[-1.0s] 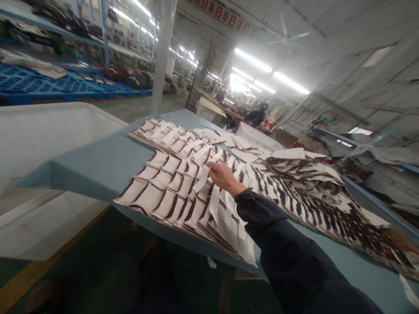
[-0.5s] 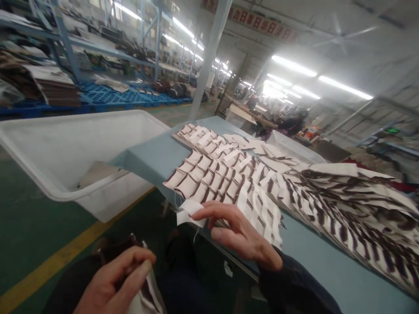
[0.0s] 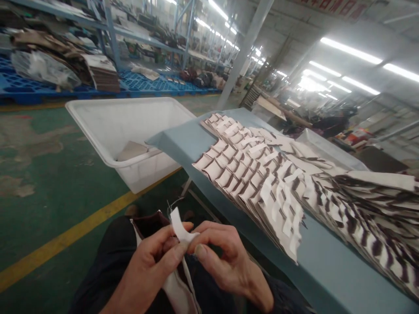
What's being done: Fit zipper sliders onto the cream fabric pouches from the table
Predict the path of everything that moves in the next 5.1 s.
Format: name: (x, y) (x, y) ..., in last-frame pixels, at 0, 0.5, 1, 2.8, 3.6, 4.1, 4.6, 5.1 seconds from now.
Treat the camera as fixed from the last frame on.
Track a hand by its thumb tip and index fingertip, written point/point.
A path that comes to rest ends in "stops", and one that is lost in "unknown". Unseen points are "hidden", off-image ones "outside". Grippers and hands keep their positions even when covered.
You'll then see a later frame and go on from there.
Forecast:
cream fabric pouch with brown lining: (172, 275) (172, 292) (172, 266) (160, 248) (162, 250) (163, 253) (172, 278) (172, 280)
white fabric strip: (181, 229) (170, 243) (199, 223) (183, 254) (183, 253) (178, 265) (185, 293) (176, 313)
left hand: (186, 241)/(190, 232) (180, 250)/(177, 272) (163, 234)/(156, 269) (164, 237)/(164, 257) (165, 251)/(166, 266) (172, 255)/(168, 271) (172, 243)/(164, 263) (166, 256)/(162, 269)
right hand: (187, 250)/(183, 265) (180, 246)/(182, 234) (196, 215)/(192, 229) (174, 245)/(178, 255) (169, 240)/(180, 257) (169, 238)/(178, 260) (168, 260)/(172, 225) (153, 273)/(185, 266)

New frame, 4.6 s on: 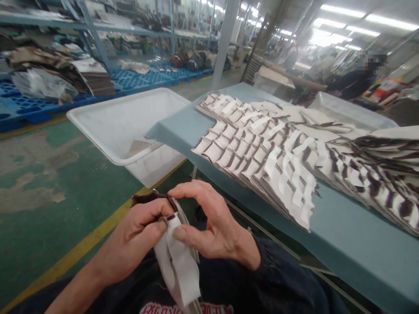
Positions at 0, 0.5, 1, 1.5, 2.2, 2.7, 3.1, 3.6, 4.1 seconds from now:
cream fabric pouch with brown lining: (169, 249) (169, 250) (174, 249) (182, 243) (175, 240) (177, 233) (174, 231) (173, 231) (189, 241)
white fabric strip: (183, 260) (174, 277) (181, 276) (180, 272) (176, 278) (174, 275) (174, 278) (175, 279) (178, 268)
left hand: (167, 219)/(162, 237) (161, 231)/(161, 242) (165, 228)/(177, 235) (164, 228)/(179, 234) (155, 235)/(149, 240) (165, 216)/(151, 244) (167, 228)/(141, 247) (175, 220)/(155, 250) (174, 213)/(162, 244)
right hand: (161, 233)/(167, 204) (144, 243)/(182, 238) (171, 239)/(185, 239) (180, 233)/(183, 233) (181, 242)/(181, 246) (176, 232)/(174, 244) (170, 238)/(173, 243) (168, 237)/(174, 241) (166, 229)/(184, 236)

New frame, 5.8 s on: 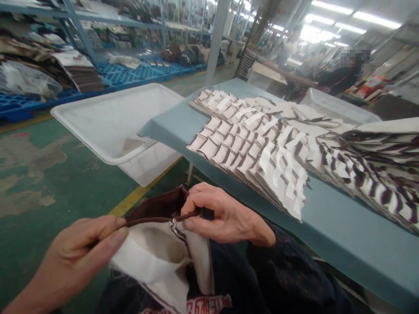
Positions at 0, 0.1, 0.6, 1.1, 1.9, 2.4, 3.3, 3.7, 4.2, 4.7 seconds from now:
cream fabric pouch with brown lining: (167, 253) (169, 252) (181, 251) (178, 240) (171, 243) (167, 244) (176, 247) (176, 248) (169, 249) (164, 255)
right hand: (178, 222)/(185, 227) (175, 227)/(185, 231) (186, 215)/(192, 215) (168, 227)/(181, 216) (168, 220)/(174, 218) (174, 218)/(173, 221) (174, 222)/(180, 225) (169, 229)/(176, 226) (173, 221)/(171, 230) (165, 216)/(170, 225)

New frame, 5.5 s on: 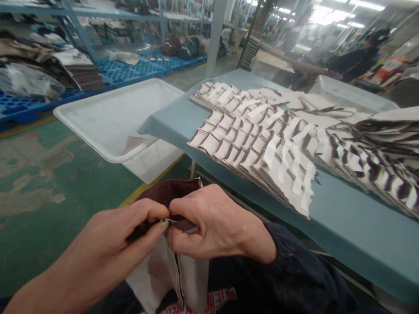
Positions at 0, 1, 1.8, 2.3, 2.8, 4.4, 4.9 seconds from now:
cream fabric pouch with brown lining: (169, 257) (172, 210) (173, 246) (162, 250) (158, 255) (162, 257) (163, 257)
left hand: (162, 223)/(164, 230) (172, 194)/(168, 209) (165, 211)/(160, 231) (155, 210)/(157, 228) (166, 208)/(139, 230) (160, 217)/(159, 239) (165, 222)/(169, 233)
right hand: (173, 232)/(191, 228) (173, 201)/(182, 194) (151, 237)/(178, 216) (155, 225)/(166, 221) (157, 222)/(167, 217) (159, 227)/(172, 225) (164, 219)/(174, 226)

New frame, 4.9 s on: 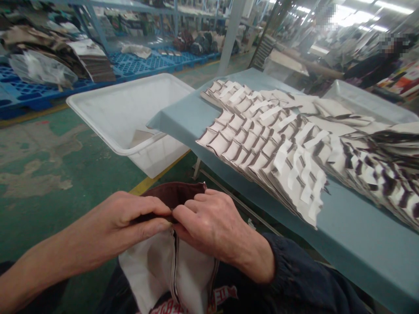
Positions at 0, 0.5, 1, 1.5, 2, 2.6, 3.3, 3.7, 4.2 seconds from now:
cream fabric pouch with brown lining: (169, 255) (172, 254) (175, 264) (168, 275) (166, 272) (161, 254) (185, 266) (183, 268) (180, 261)
right hand: (171, 215)/(180, 223) (166, 233)/(180, 240) (151, 253)/(189, 248) (129, 292)/(191, 254) (130, 253)/(180, 232) (178, 232)/(191, 223) (159, 259)/(187, 229) (157, 250)/(185, 232) (171, 231)/(181, 230)

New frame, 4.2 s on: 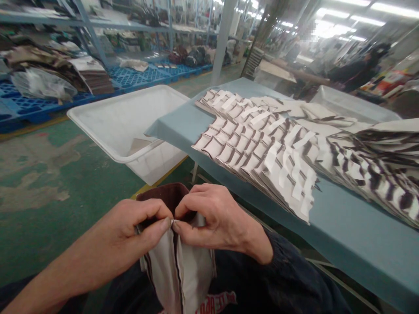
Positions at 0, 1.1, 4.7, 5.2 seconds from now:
white fabric strip: (273, 154) (273, 154) (268, 150) (218, 178)
left hand: (169, 219)/(161, 241) (168, 219)/(168, 236) unknown
right hand: (168, 227)/(177, 226) (173, 231)/(182, 226) (264, 130)/(268, 142) (212, 163)/(207, 179)

